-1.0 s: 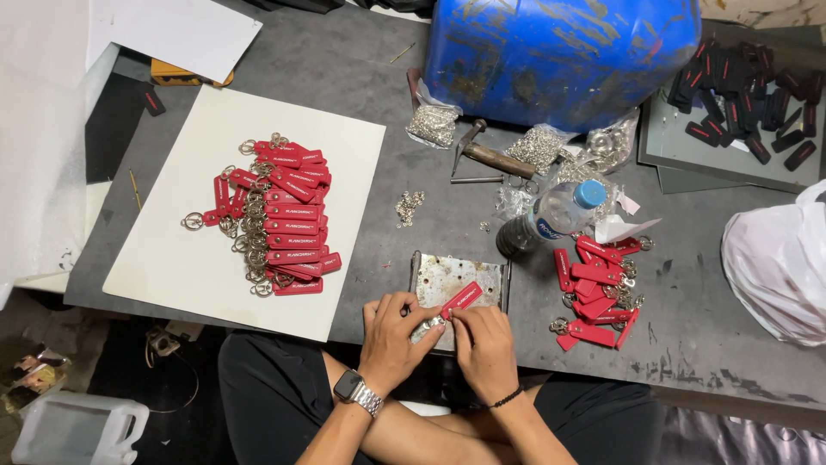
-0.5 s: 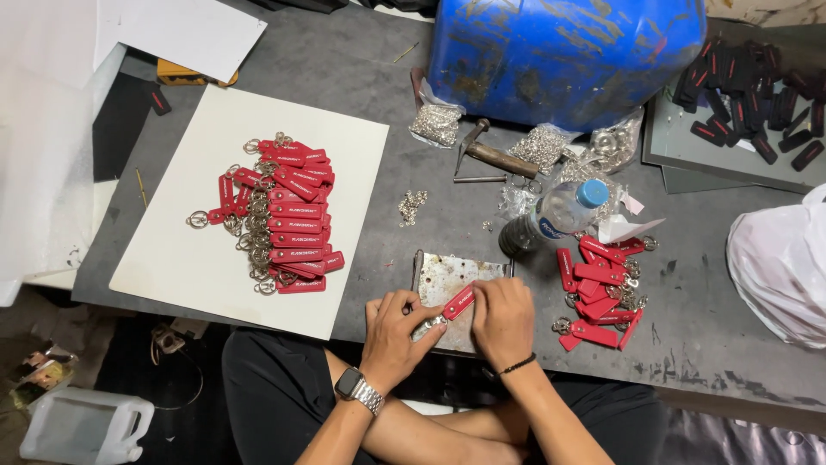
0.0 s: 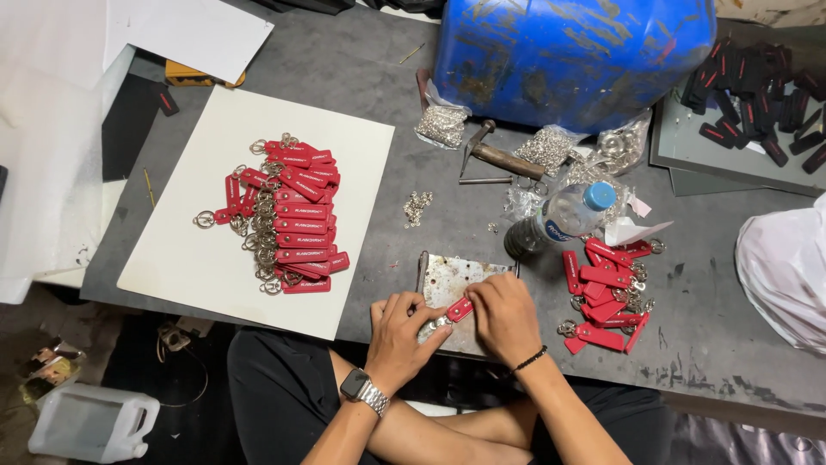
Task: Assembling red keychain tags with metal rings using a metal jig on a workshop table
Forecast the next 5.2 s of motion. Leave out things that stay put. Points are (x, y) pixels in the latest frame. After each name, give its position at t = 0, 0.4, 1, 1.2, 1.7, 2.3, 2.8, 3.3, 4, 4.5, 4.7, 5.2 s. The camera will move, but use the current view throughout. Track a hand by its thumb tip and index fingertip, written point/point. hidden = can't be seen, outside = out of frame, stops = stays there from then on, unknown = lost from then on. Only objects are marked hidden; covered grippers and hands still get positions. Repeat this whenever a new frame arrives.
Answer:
left hand: (448, 328)/(442, 313) (448, 329)/(442, 313) (449, 328)/(444, 312) (450, 328)/(443, 311) (447, 328)/(442, 313) (448, 328)/(442, 311) (446, 329)/(443, 310) (448, 324)/(440, 311) (450, 325)/(445, 310) (448, 328)/(445, 313) (450, 330)/(446, 310) (468, 347)/(475, 331)
right hand: (472, 296)/(471, 291) (502, 285)/(501, 281) (494, 289)/(494, 283) (493, 293)/(491, 288) (453, 317)/(451, 308) (460, 329)/(458, 313) (479, 325)/(481, 314) (472, 330)/(467, 312) (484, 312)/(483, 300) (511, 292)/(509, 284) (511, 305)/(503, 294) (483, 344)/(473, 331)

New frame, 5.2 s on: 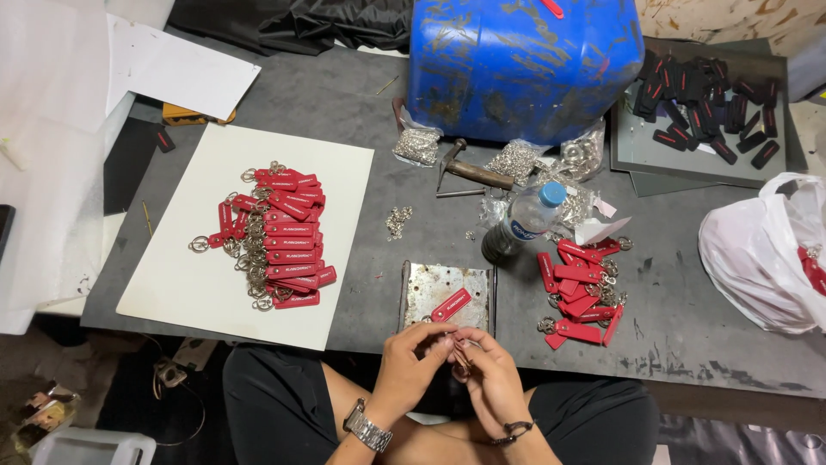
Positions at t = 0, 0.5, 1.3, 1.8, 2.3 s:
left hand: (449, 346)/(455, 331) (428, 329)/(425, 312) (433, 325)/(428, 321) stops
right hand: (467, 346)/(457, 335) (472, 319)/(470, 307) (456, 316)/(449, 302) (453, 322)/(445, 308) (457, 333)/(447, 318)

